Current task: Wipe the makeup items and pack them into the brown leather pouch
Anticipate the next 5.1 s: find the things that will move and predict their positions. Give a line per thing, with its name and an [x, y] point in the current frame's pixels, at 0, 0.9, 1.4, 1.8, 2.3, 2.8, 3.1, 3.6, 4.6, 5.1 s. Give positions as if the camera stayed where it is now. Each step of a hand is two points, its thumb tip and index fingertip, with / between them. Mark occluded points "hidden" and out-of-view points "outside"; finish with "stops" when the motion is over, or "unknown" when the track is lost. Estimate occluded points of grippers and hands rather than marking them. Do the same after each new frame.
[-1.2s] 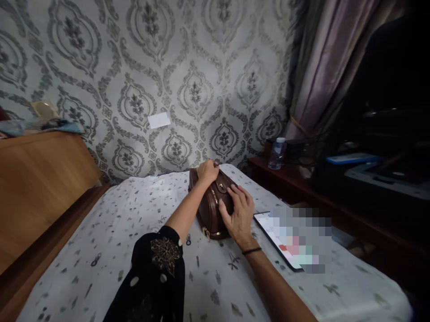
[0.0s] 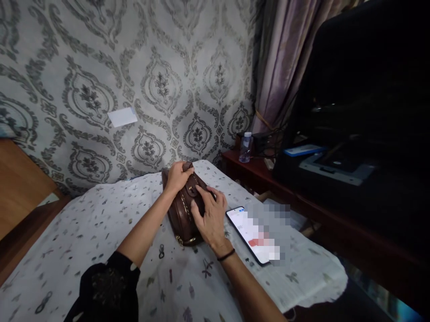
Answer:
left hand: [192, 168]/[191, 170] [193, 170]/[192, 171] [193, 168]/[190, 174] [177, 170]/[171, 173] [172, 168]/[169, 175] [181, 171]/[178, 175] [193, 173]/[190, 175] [196, 171]/[190, 173] [179, 179]/[172, 182] [178, 182]/[173, 187]
right hand: [194, 200]/[195, 187] [195, 201]/[196, 190] [196, 201]/[194, 190] [187, 204]/[194, 188] [187, 204]/[193, 189] [188, 203]/[194, 189] [197, 207]/[199, 195] [198, 209]/[197, 198] [190, 212]/[196, 197] [188, 212]/[195, 196]

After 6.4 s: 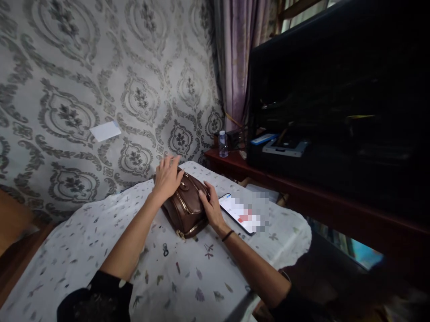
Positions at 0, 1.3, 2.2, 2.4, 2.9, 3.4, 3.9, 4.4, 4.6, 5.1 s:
left hand: [182, 172]/[180, 162] [194, 190]/[193, 175] [189, 178]/[188, 182] [187, 175]/[186, 175] [174, 182]/[169, 184] [176, 181]/[169, 184] [179, 188]/[176, 187] [185, 180]/[181, 174] [191, 176]/[187, 177] [189, 178]/[187, 179]
right hand: [200, 191]/[202, 182] [200, 193]/[204, 183] [199, 194]/[195, 184] [197, 195]/[195, 184] [184, 202]/[195, 183] [181, 205]/[194, 183] [181, 206]/[194, 183] [189, 200]/[197, 183] [189, 199]/[203, 181] [200, 192]/[201, 184]

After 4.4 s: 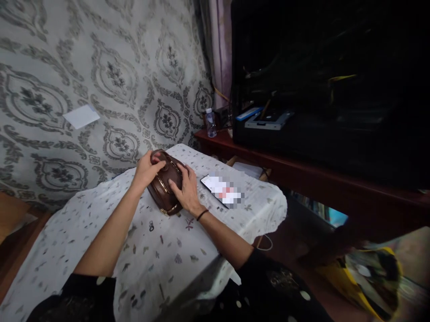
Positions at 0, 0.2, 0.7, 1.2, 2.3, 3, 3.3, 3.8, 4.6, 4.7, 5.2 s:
left hand: [165, 162]/[162, 157] [171, 158]/[169, 159] [171, 160]/[169, 162] [171, 162]/[169, 162] [172, 163]/[170, 162] [176, 177]/[176, 165] [176, 176]/[177, 164] [177, 173]/[177, 164] [171, 160]/[170, 163] [172, 162]/[171, 164] [156, 168]/[158, 168]
right hand: [170, 181]/[178, 164] [170, 180]/[185, 162] [181, 172]/[183, 165] [181, 172]/[182, 165] [173, 184]/[183, 165] [175, 183]/[181, 165] [182, 177]/[181, 165] [180, 179]/[182, 166] [178, 180]/[179, 164] [178, 180]/[180, 164] [172, 185]/[186, 163]

